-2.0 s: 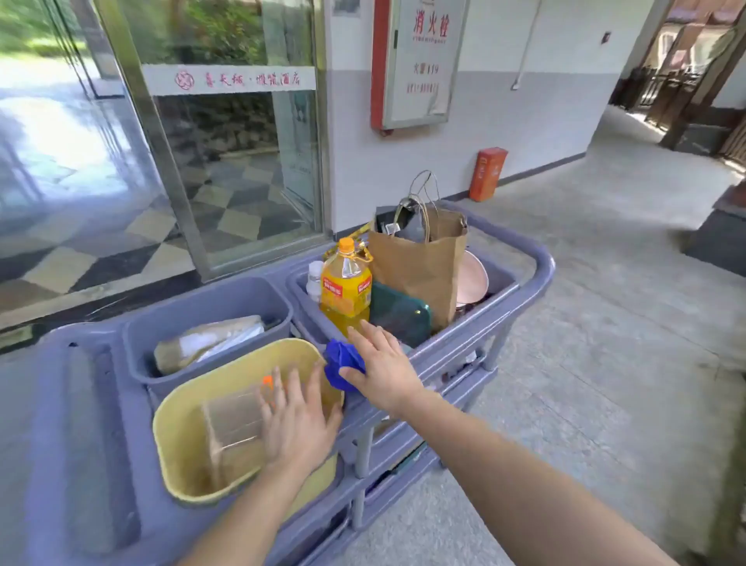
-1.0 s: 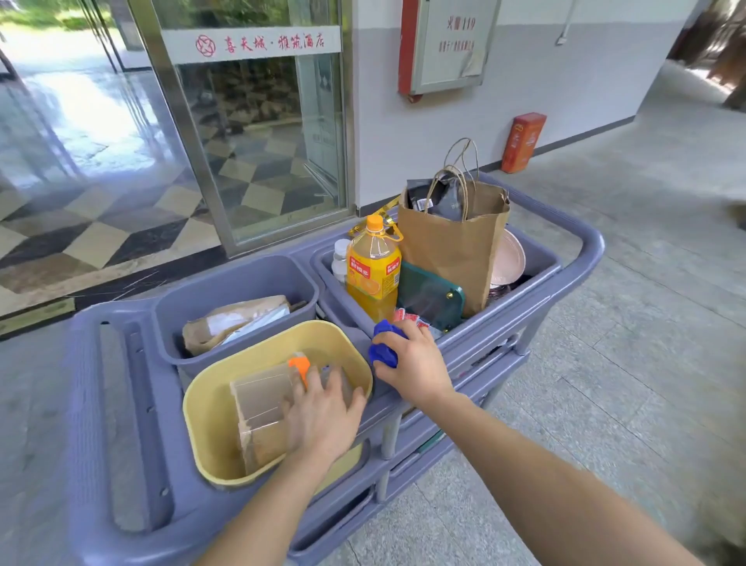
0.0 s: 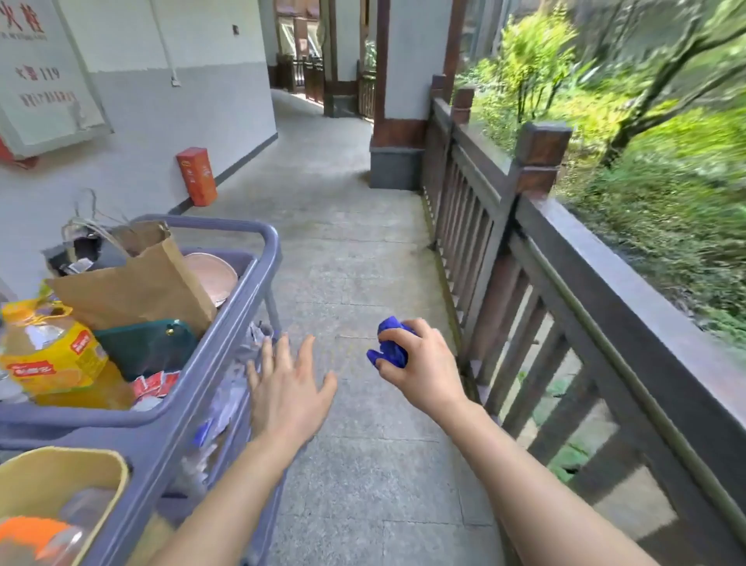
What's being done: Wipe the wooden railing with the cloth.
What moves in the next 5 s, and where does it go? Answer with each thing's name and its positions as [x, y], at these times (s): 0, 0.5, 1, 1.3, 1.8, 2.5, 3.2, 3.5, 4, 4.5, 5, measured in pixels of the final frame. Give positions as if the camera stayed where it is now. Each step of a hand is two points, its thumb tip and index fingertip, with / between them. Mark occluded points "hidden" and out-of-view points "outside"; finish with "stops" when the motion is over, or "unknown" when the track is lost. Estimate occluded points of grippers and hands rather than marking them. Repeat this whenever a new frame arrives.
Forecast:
blue cloth: [392, 343] [577, 341] outside outside outside outside outside outside outside [726, 352] [653, 311]
left hand: [331, 371]/[307, 340] [507, 349]/[484, 317] [675, 364]/[669, 337] outside [737, 372]/[744, 369] [736, 373]/[742, 368] [730, 382]/[743, 369] [729, 383]/[745, 369] [730, 367]/outside [622, 269]/[629, 268] [621, 277]/[632, 274]
right hand: [379, 362]/[382, 343] [561, 355]/[564, 335] outside outside outside outside outside outside [731, 383]/outside [707, 345]/[730, 341] [639, 306]/[657, 301]

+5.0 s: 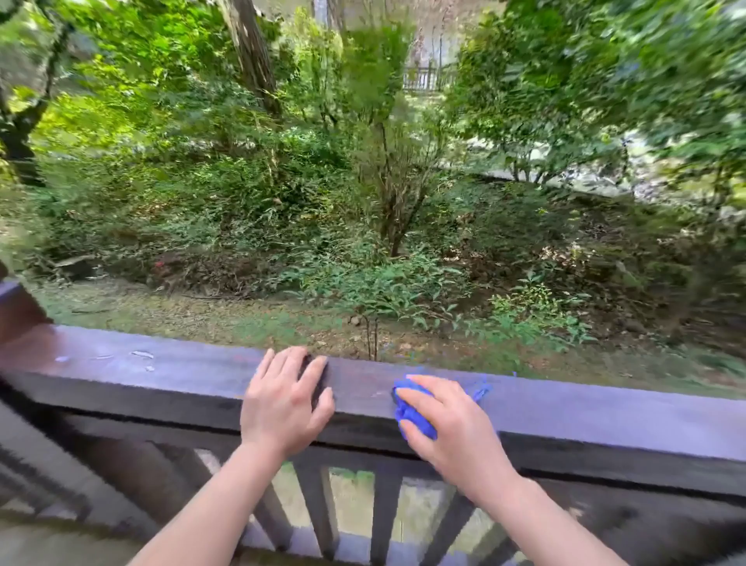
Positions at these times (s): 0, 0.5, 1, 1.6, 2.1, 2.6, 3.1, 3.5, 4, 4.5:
blue cloth: [414, 408] [389, 376] [345, 397] [309, 398] [318, 360] [255, 392] [251, 370] [184, 386] [191, 358] [157, 360]
left hand: [325, 390]/[318, 367] [326, 392]/[316, 369] [282, 375]/[280, 356] [279, 373]/[279, 355] [252, 359]/[265, 346] [221, 369]/[229, 352] [223, 374]/[229, 354] [141, 355]/[157, 335] [55, 352]/[67, 335] [21, 335]/[38, 311]
right hand: [408, 424]/[403, 395] [380, 382]/[380, 357] [340, 411]/[335, 385] [302, 415]/[296, 389] [312, 366]/[308, 343] [244, 405]/[244, 382] [242, 375]/[248, 351] [174, 393]/[180, 369] [179, 359]/[190, 340] [149, 364]/[156, 342]

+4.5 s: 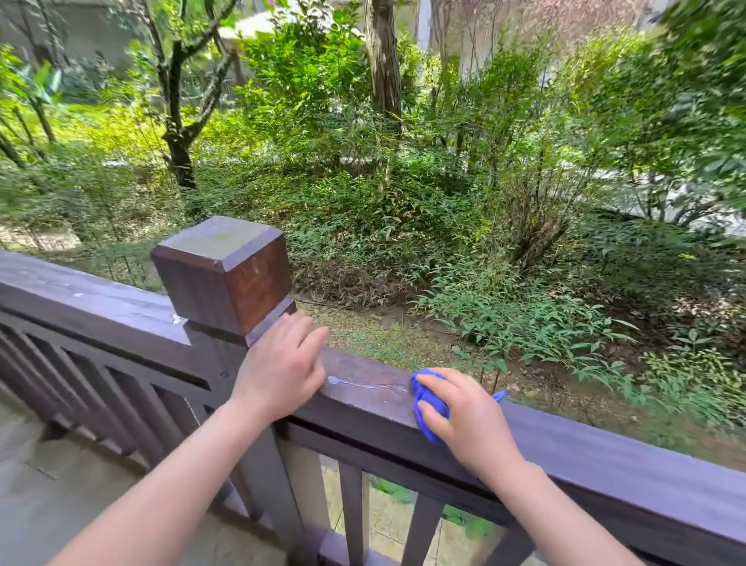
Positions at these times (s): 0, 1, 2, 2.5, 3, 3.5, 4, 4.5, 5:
blue cloth: [429, 404] [406, 380] [349, 380] [337, 375] [331, 349] [318, 359] [294, 387] [339, 401] [199, 395]
left hand: [315, 357]/[320, 333] [249, 257]/[248, 234] [246, 257]/[244, 239] [248, 257]/[245, 239] [244, 256]/[244, 238] [247, 256]/[246, 238] [241, 256]/[243, 240] [255, 286]/[247, 258] [87, 409]/[59, 363]
right hand: [425, 407]/[422, 383] [398, 384]/[402, 363] [342, 391]/[341, 369] [334, 372]/[334, 355] [327, 330]/[322, 334] [311, 347]/[309, 331] [292, 389]/[287, 374] [339, 407]/[322, 392] [200, 392]/[174, 375]

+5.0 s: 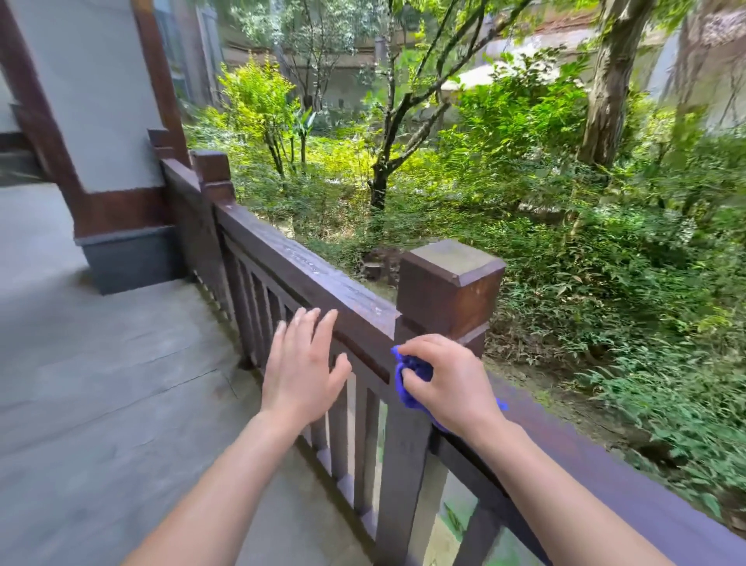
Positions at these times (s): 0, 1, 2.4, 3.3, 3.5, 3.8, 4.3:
blue cloth: [411, 376] [347, 296] [372, 304] [300, 269] [317, 263] [308, 259] [284, 256]
left hand: [339, 353]/[327, 316] [290, 277]/[293, 266] [326, 269]/[329, 273] [290, 246]/[298, 247] stops
right hand: [413, 374]/[398, 353] [349, 295]/[345, 281] [370, 305]/[380, 296] [300, 268]/[309, 259] [314, 258]/[326, 256] [308, 255]/[315, 251] [284, 254]/[290, 250]

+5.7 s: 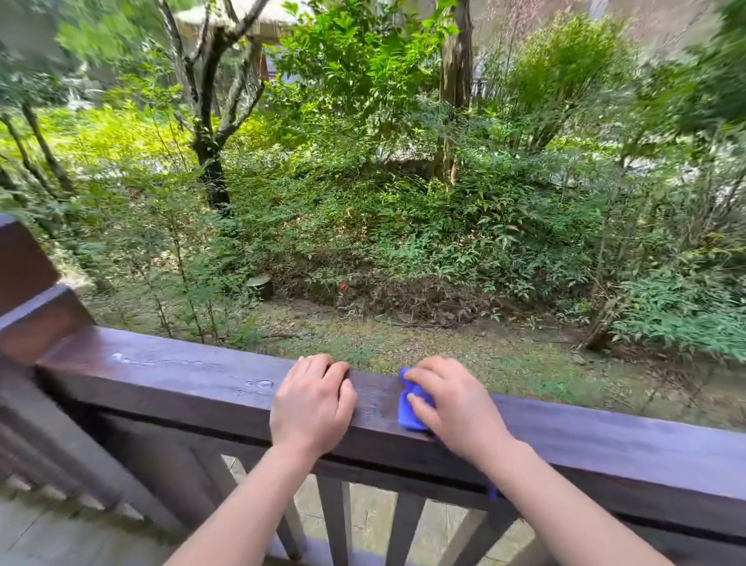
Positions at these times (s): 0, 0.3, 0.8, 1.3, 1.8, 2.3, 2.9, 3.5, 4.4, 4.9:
blue cloth: [414, 401] [396, 412] [351, 418] [308, 388] [286, 387] [244, 394] [207, 382] [167, 379] [152, 367] [116, 397]
left hand: [343, 381]/[341, 376] [344, 377]/[344, 373] [338, 377]/[345, 373] [258, 368]/[264, 359] [255, 369]/[259, 360] [55, 280]/[50, 253] outside outside stops
right hand: [414, 396]/[409, 376] [394, 403]/[385, 381] [352, 414]/[343, 393] [306, 388]/[304, 366] [286, 381]/[282, 360] [240, 391]/[238, 371] [204, 380]/[205, 359] [167, 377]/[170, 360] [144, 356]/[155, 345] [111, 387]/[121, 379]

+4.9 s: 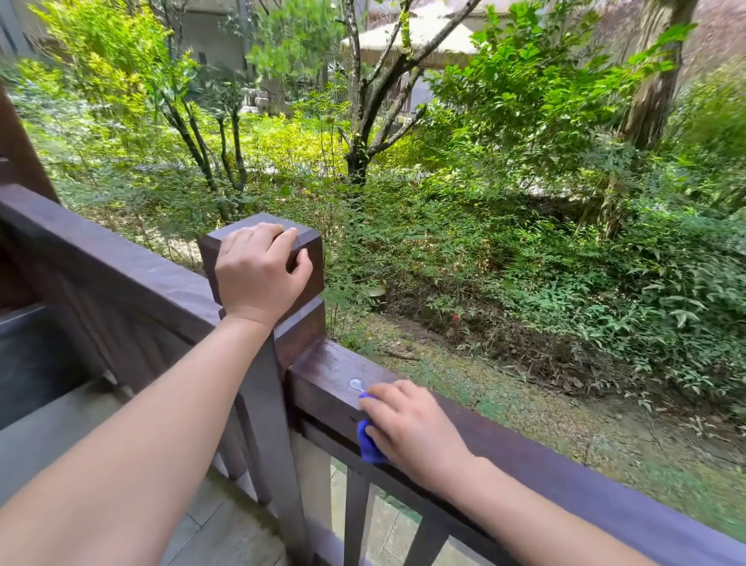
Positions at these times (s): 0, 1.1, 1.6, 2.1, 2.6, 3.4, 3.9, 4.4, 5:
blue cloth: [371, 436] [372, 386] [303, 401] [322, 358] [296, 396] [455, 433] [522, 426] [628, 451] outside
left hand: [293, 245]/[288, 232] [293, 246]/[291, 234] [293, 246]/[290, 233] [292, 248]/[291, 235] [291, 246]/[290, 234] [295, 279]/[285, 243] [416, 350]/[399, 312] [544, 391]/[527, 339] outside
right hand: [370, 425]/[371, 415] [375, 374]/[379, 368] [307, 391]/[316, 383] [336, 348]/[339, 350] [303, 387]/[306, 381] [468, 426]/[459, 416] [533, 426]/[523, 407] [642, 452]/[627, 422] outside

